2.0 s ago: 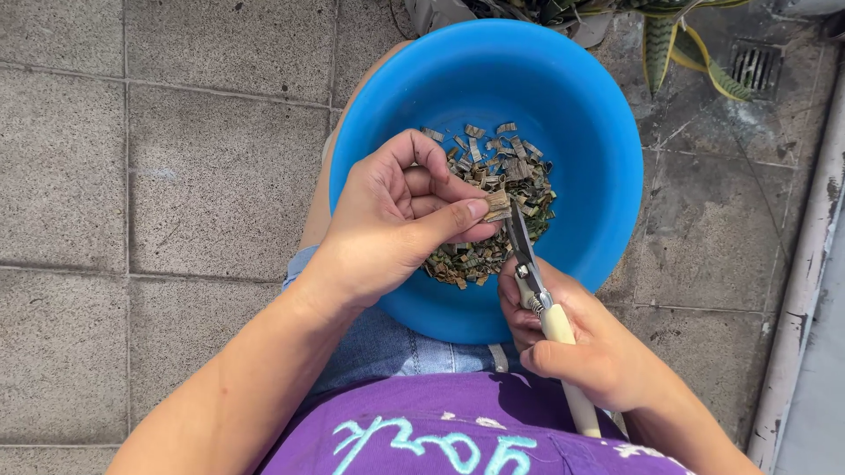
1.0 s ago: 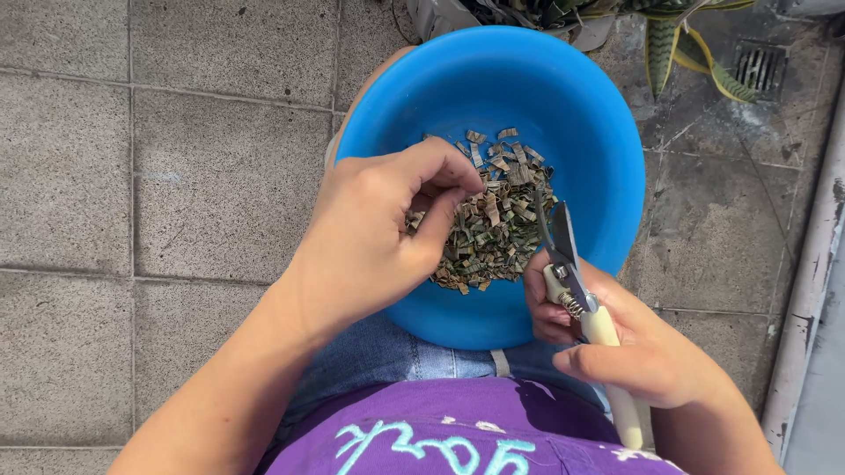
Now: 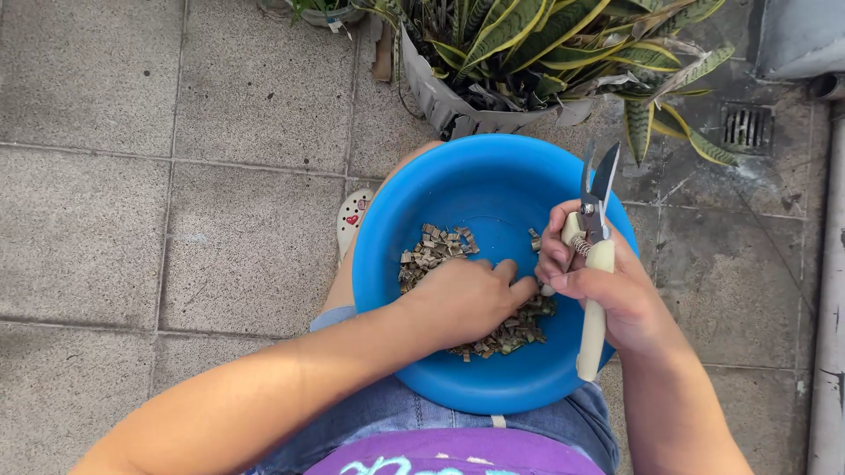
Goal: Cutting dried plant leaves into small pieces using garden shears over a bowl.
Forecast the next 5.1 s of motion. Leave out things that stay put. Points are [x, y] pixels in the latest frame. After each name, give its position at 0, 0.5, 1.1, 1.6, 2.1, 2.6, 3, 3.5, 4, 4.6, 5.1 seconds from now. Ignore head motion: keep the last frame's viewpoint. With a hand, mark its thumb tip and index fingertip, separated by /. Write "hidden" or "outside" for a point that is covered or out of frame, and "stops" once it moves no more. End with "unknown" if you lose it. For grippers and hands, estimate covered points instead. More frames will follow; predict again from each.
garden shears with cream handles: [594, 244] [602, 251] [587, 259] [552, 269] [603, 241] [718, 173] [687, 183] [697, 181] [695, 154] [670, 111] [682, 102]
pile of chopped leaf pieces: [478, 293] [484, 303] [487, 292] [469, 325] [438, 294] stops
snake plant leaf with dried tip: [605, 83] [605, 83] [605, 83] [605, 83] [605, 83] [644, 84] [638, 89] [656, 95] [605, 124] [598, 132] [608, 100]
left hand: [509, 304]/[511, 288] [449, 344]/[479, 253] [470, 330]/[520, 243] [444, 314]/[476, 289] [514, 219]/[492, 219] [627, 101]/[631, 94] [676, 114]/[642, 136] [666, 67]/[674, 120] [618, 125]/[629, 162] [613, 143]/[613, 180] [631, 108]/[611, 140]
right hand: [563, 285]/[555, 228] [567, 285]/[566, 227] [554, 293]/[556, 233] [514, 299]/[522, 229] [550, 275]/[544, 209] [685, 178]/[698, 152] [655, 192]/[667, 172] [668, 190]/[679, 165] [684, 173]/[659, 137] [663, 127]/[655, 138] [684, 120]/[644, 120]

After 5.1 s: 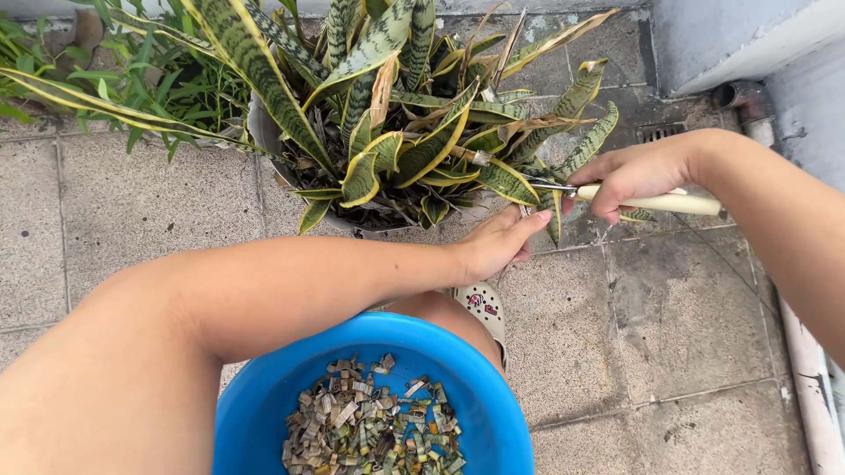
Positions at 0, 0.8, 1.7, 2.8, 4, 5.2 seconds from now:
garden shears with cream handles: [601, 194] [512, 136] [573, 180] [558, 178] [579, 156] [542, 184]
snake plant leaf with dried tip: [520, 198] [521, 199] [505, 200] [503, 197] [486, 168] [484, 189]
left hand: [546, 211]/[537, 231] [519, 172]/[541, 191] [520, 208]/[536, 237] [521, 213]/[527, 240] [491, 157]/[507, 188] [469, 180]/[489, 222]
right hand: [604, 225]/[566, 208] [514, 172]/[486, 151] [575, 208]/[549, 194] [555, 200]/[564, 195] [577, 182]/[563, 161] [547, 210]/[558, 205]

